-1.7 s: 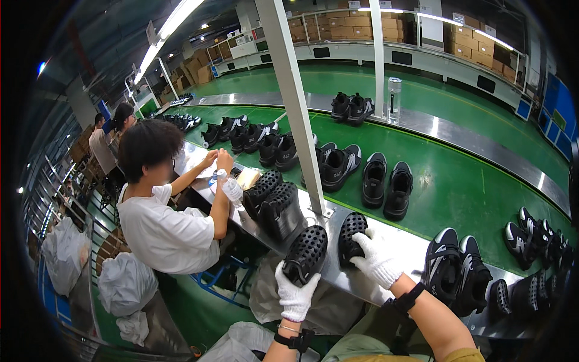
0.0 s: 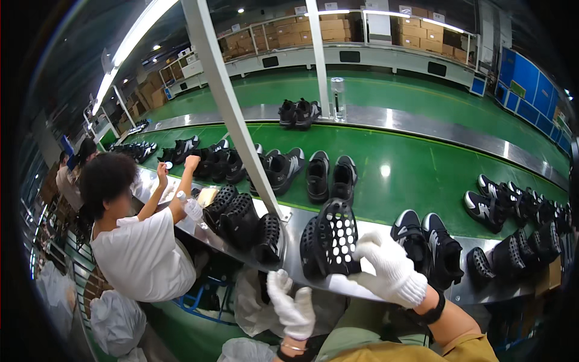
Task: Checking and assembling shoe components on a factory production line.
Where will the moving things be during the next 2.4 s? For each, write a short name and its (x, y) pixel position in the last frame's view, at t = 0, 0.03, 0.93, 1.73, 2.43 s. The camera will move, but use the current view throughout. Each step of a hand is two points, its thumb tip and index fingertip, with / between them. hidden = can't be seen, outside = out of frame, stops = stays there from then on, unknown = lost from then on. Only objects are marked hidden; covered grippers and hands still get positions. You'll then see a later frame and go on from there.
black perforated shoe insert: (339, 237) (340, 248) (452, 289) (418, 267) hidden
black and grey sneaker: (410, 243) (410, 243) (407, 250) (407, 262) (408, 261)
left hand: (313, 288)/(277, 268) (304, 294)/(275, 270) (405, 264)/(409, 242) (412, 257)/(411, 250) (414, 267)/(417, 255)
right hand: (349, 284)/(353, 263) (355, 291)/(357, 270) (456, 299)/(460, 284) (411, 275)/(426, 251) (419, 253)/(415, 247)

